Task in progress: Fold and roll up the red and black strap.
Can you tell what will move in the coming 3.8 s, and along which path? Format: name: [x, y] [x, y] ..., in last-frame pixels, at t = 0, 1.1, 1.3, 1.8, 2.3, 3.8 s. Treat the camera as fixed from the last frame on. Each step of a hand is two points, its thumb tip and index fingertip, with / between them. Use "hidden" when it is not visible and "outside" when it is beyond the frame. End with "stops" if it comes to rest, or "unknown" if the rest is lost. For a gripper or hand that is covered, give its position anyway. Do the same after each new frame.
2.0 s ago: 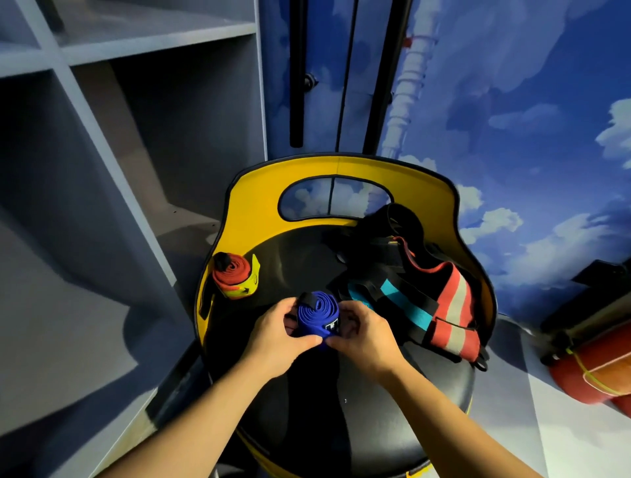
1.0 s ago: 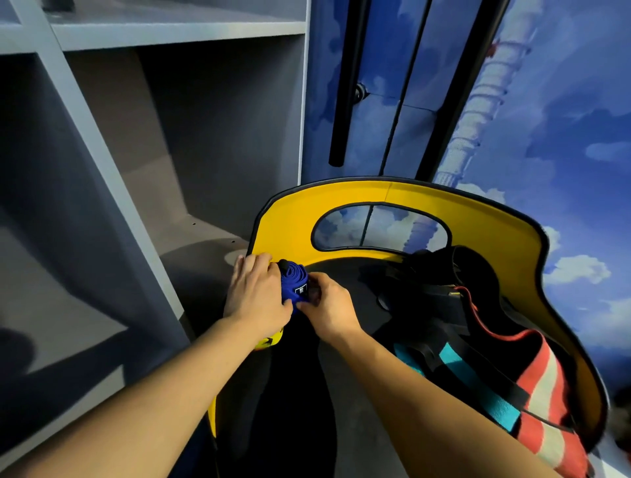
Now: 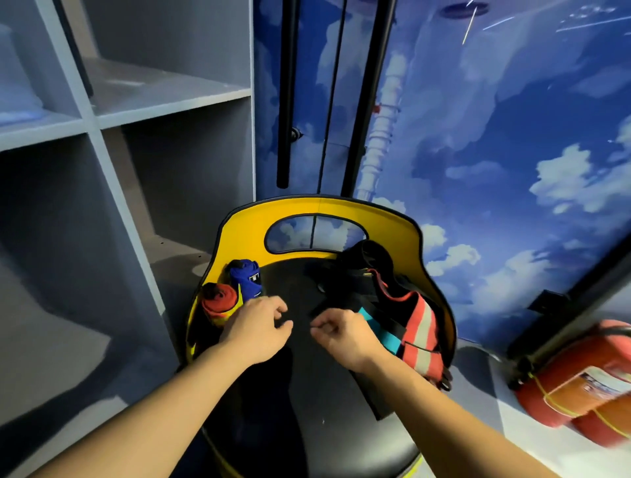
black strap with teal stripe: [380, 333] [372, 324] [377, 319] [325, 293] [338, 308] [331, 269]
left hand: [292, 320]/[287, 309] [382, 350]/[368, 328] [371, 325]/[363, 307] [307, 242]/[318, 232] [320, 288]/[346, 275] [321, 201]/[329, 195]
right hand: [315, 330]/[313, 329] [389, 320]/[389, 316] [383, 291]/[381, 292] [363, 250]/[353, 249] [346, 254]/[336, 269] [355, 250]/[348, 248]

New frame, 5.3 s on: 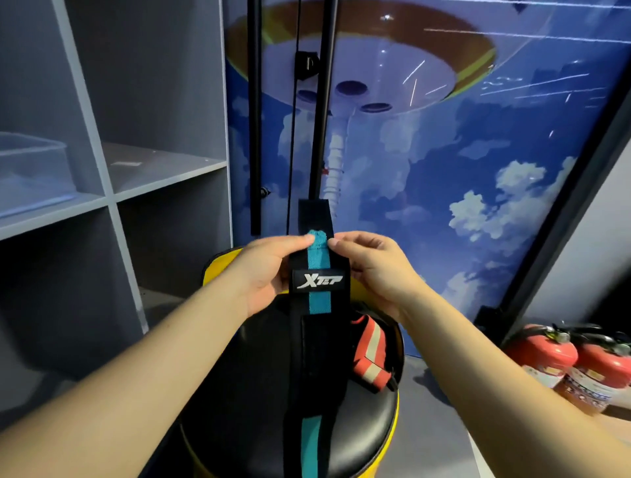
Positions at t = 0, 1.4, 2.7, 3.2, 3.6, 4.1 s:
black strap with teal stripe: [317, 345] [313, 369] [286, 364] stops
red strap with grey stripe: [371, 353] [366, 352] [342, 311] [335, 359] [333, 366] [333, 360]
left hand: [315, 242]/[319, 243] [315, 310]/[315, 306] [279, 303]/[278, 299] stops
right hand: [330, 245]/[328, 244] [363, 327]/[364, 323] [337, 271]/[334, 270] [335, 324]/[329, 328] [319, 315]/[335, 327] [319, 306]/[327, 314]

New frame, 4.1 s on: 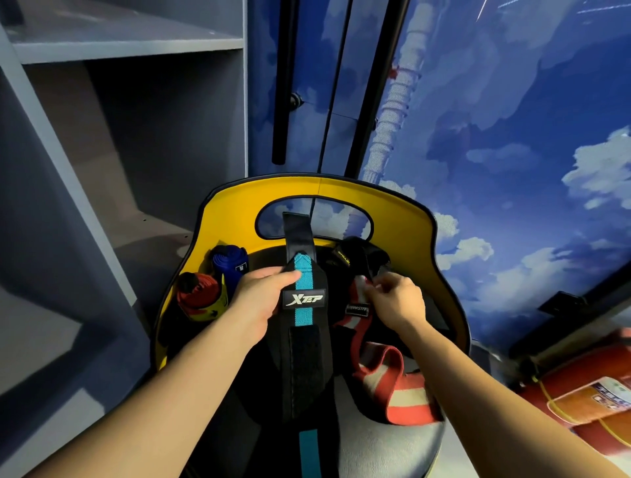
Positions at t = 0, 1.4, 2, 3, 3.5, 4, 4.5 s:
black strap with teal stripe: [307, 362] [301, 446] hidden hidden hidden hidden hidden
left hand: [303, 272]/[300, 265] [323, 5]/outside unknown

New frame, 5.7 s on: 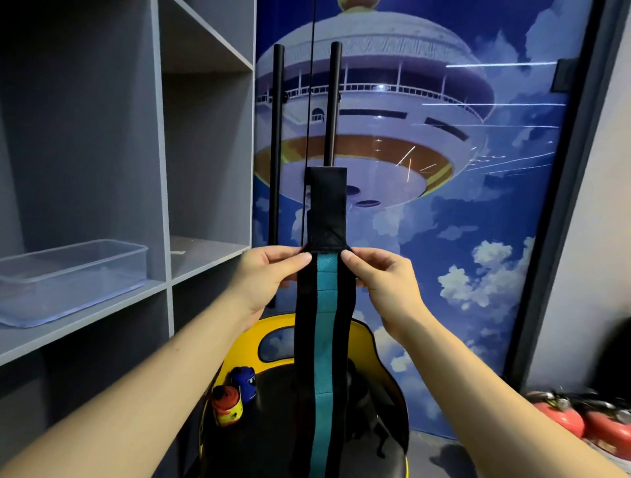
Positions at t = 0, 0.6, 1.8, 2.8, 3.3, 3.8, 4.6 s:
black strap with teal stripe: [324, 340] [312, 378] [284, 416] [284, 463] [282, 462] [282, 463] [282, 444]
left hand: [306, 256]/[310, 249] [300, 312]/[301, 308] [272, 362]/[259, 355] outside/[260, 468] outside outside outside
right hand: [346, 254]/[342, 253] [325, 308]/[325, 311] [290, 361]/[296, 351] outside/[310, 470] outside outside outside

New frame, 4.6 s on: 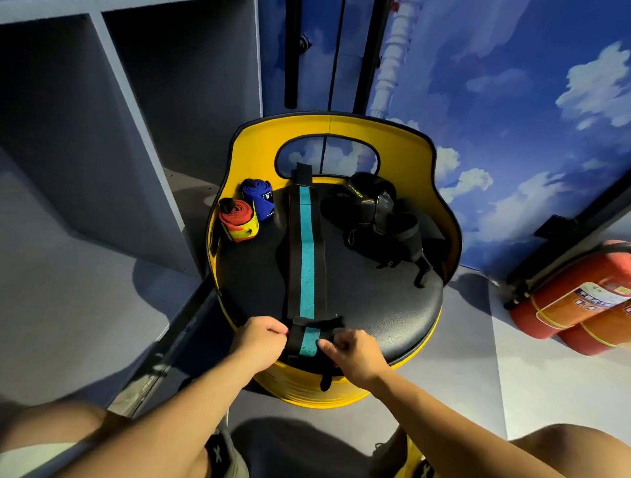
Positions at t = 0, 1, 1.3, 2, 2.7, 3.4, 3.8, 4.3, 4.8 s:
black strap with teal stripe: [307, 268] [307, 265] [308, 265] [308, 259] [308, 256] [308, 252] [304, 252] [305, 249] [303, 245]
red strap with grey stripe: hidden hidden hidden hidden [306, 337] [310, 319] [307, 318] [307, 309] [307, 303]
left hand: [277, 334]/[289, 331] [298, 339]/[304, 332] [299, 361]/[303, 347] [298, 330]/[302, 321] [297, 341]/[302, 329] [297, 313]/[301, 301] [294, 313]/[297, 312] [294, 306]/[289, 293] [296, 305]/[287, 290]
right hand: [320, 341]/[340, 359] [313, 348]/[315, 347] [314, 356]/[316, 348] [317, 334]/[317, 329] [318, 341]/[319, 325] [321, 326]/[326, 314] [318, 315]/[319, 308] [319, 299]/[324, 300] [320, 311]/[322, 296]

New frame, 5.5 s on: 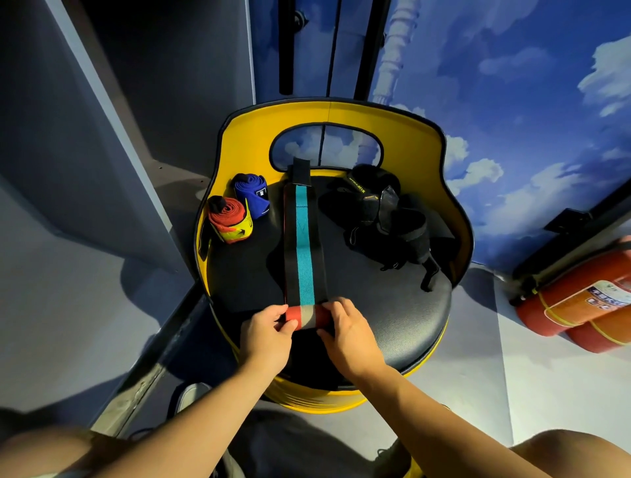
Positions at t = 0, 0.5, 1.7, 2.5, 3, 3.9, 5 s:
red strap with grey stripe: [307, 316] [309, 313] [309, 314] [312, 315] [314, 307] stops
left hand: [292, 320]/[285, 303] [294, 316]/[287, 302] [296, 318]/[292, 299] [298, 316]/[287, 306] [297, 302]/[293, 288] [298, 308]/[292, 293] [298, 300]/[289, 293]
right hand: [321, 325]/[322, 306] [325, 323]/[329, 303] [322, 317]/[326, 300] [326, 302]/[335, 307] [322, 317]/[328, 297] [328, 312]/[332, 291] [326, 300]/[332, 298]

